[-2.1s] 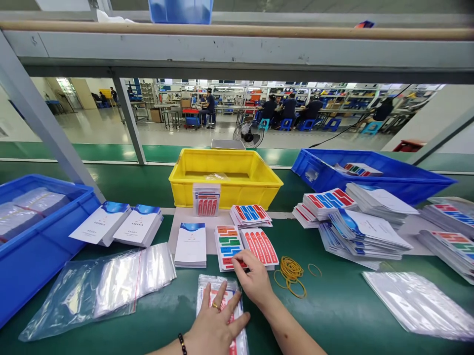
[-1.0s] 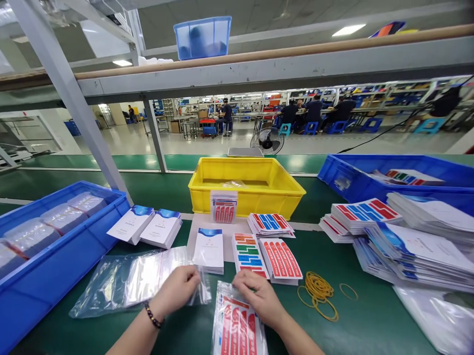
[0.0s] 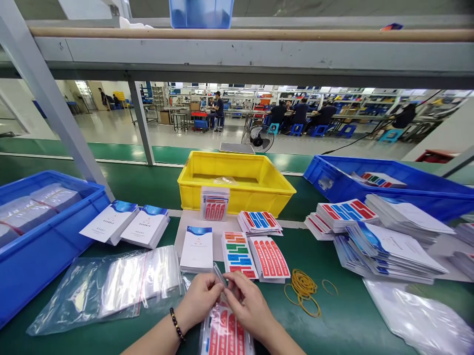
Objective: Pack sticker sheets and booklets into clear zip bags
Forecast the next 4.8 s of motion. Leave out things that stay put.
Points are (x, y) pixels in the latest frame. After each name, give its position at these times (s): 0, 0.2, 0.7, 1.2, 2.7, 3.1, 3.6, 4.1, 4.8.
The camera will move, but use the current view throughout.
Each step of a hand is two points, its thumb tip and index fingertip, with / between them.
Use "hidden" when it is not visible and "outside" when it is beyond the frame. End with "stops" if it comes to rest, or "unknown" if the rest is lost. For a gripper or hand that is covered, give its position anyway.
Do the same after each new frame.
clear zip bag: (222, 311) (222, 313) (223, 315) (225, 316) (222, 339) (222, 337) (253, 339) (209, 289) (235, 311)
white and blue booklet: (198, 248) (198, 248) (198, 248) (198, 248) (196, 249) (201, 248) (228, 303) (228, 325) (202, 292)
multicolour sticker sheet: (238, 254) (238, 254) (238, 254) (238, 254) (238, 254) (238, 254) (238, 254) (236, 254) (217, 287)
left hand: (222, 287)/(219, 296) (224, 285)/(217, 295) (225, 288)/(222, 295) (220, 287)/(211, 296) (226, 318)/(223, 330) (229, 304)/(226, 319) (218, 288)/(227, 291) (224, 300)/(228, 318) (214, 264)/(225, 269)
right hand: (227, 290)/(222, 282) (224, 296)/(225, 295) (226, 295)/(224, 295) (230, 283)/(231, 285) (208, 272)/(203, 258) (219, 262)/(211, 260) (258, 274)/(248, 270) (246, 273)/(237, 269) (220, 310)/(216, 311)

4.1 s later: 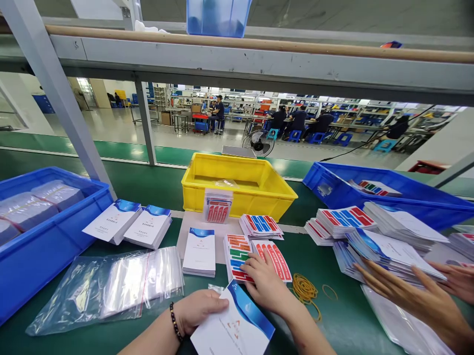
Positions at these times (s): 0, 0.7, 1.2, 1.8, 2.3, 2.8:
clear zip bag: (216, 291) (241, 313) (262, 331) (264, 333) (265, 330) (273, 319)
white and blue booklet: (233, 327) (207, 293) hidden hidden hidden hidden
multicolour sticker sheet: (239, 256) (222, 289) (227, 298) (227, 300) (228, 297) (217, 311)
red sticker sheet: (276, 259) (276, 259) (268, 258) (271, 260) (248, 269) (227, 283)
left hand: (230, 302)/(233, 320) (219, 266)/(229, 271) (224, 274)/(229, 279) (225, 274)/(229, 281) (224, 271)/(228, 279) (220, 270)/(224, 280)
right hand: (249, 276)/(240, 272) (226, 312)/(221, 313) (267, 273)/(272, 264) (278, 277)/(270, 266) (261, 280)/(252, 272) (230, 308)/(225, 313)

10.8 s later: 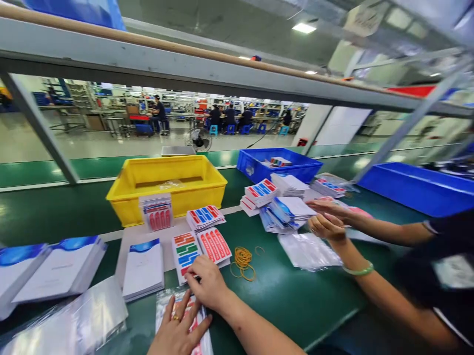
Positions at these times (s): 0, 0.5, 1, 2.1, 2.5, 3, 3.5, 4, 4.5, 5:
clear zip bag: (78, 323) (78, 323) outside (174, 329) (167, 342) (163, 346) (162, 349) (160, 344) (168, 336) (170, 345)
left hand: (193, 338)/(209, 318) (171, 338)/(178, 309) (102, 343)/(113, 319) (170, 284)/(171, 308) (169, 288)/(174, 304) (173, 302)/(175, 312) (177, 303)/(179, 315) (166, 302)/(163, 315) (171, 314)/(167, 322) (182, 352)/outside
right hand: (187, 274)/(187, 278) (187, 274)/(187, 283) (184, 281)/(185, 291) (181, 300)/(167, 284) (183, 297)/(168, 292) (172, 311)/(170, 308) (173, 308)/(181, 320) (172, 304)/(170, 290) (185, 300)/(199, 306) (154, 292)/(146, 283)

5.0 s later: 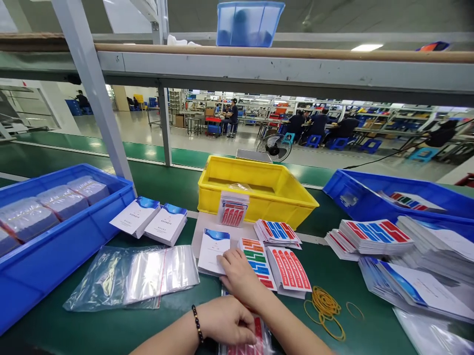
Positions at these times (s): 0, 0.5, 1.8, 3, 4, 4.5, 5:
clear zip bag: (248, 330) (246, 326) (231, 285) (231, 287) (295, 351) (287, 335) (292, 337)
white and blue booklet: (214, 250) (242, 280) (250, 321) (254, 325) (233, 318) hidden hidden
multicolour sticker sheet: (256, 260) (256, 260) (254, 260) (252, 265) (260, 312) (248, 308) (249, 310)
left hand: (252, 344)/(249, 346) (228, 264)/(253, 286) (254, 306)/(255, 309) (258, 315)/(256, 316) (244, 275)/(259, 295) (255, 288)/(253, 291) (255, 289)/(253, 291)
right hand: (224, 274)/(219, 262) (267, 286)/(255, 282) (264, 271)/(256, 269) (254, 254)/(250, 244) (262, 268)/(255, 269) (291, 262)/(295, 267) (282, 267)/(291, 272)

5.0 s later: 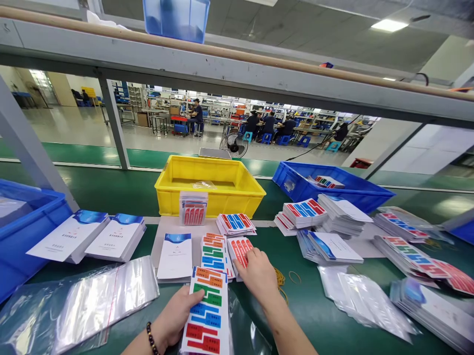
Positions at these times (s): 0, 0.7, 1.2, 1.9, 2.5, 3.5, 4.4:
clear zip bag: (243, 325) (237, 318) (211, 335) (208, 331) (208, 322) (206, 334) (204, 339)
multicolour sticker sheet: (207, 312) (202, 298) (199, 323) (211, 261) (208, 272) (208, 302) (206, 311)
red sticker sheet: (241, 254) (246, 252) (198, 290) (228, 254) (208, 303) (203, 339) (201, 346)
left hand: (210, 289)/(211, 290) (202, 279)/(203, 278) (200, 278)/(206, 279) (205, 304)/(211, 314) (205, 290)/(206, 296) (206, 286)/(199, 292) (208, 296)/(204, 301)
right hand: (238, 258)/(246, 260) (258, 248)/(257, 256) (209, 285)/(217, 295) (246, 252)/(248, 251) (221, 279)/(218, 273) (210, 290)/(217, 295) (205, 296)/(212, 302)

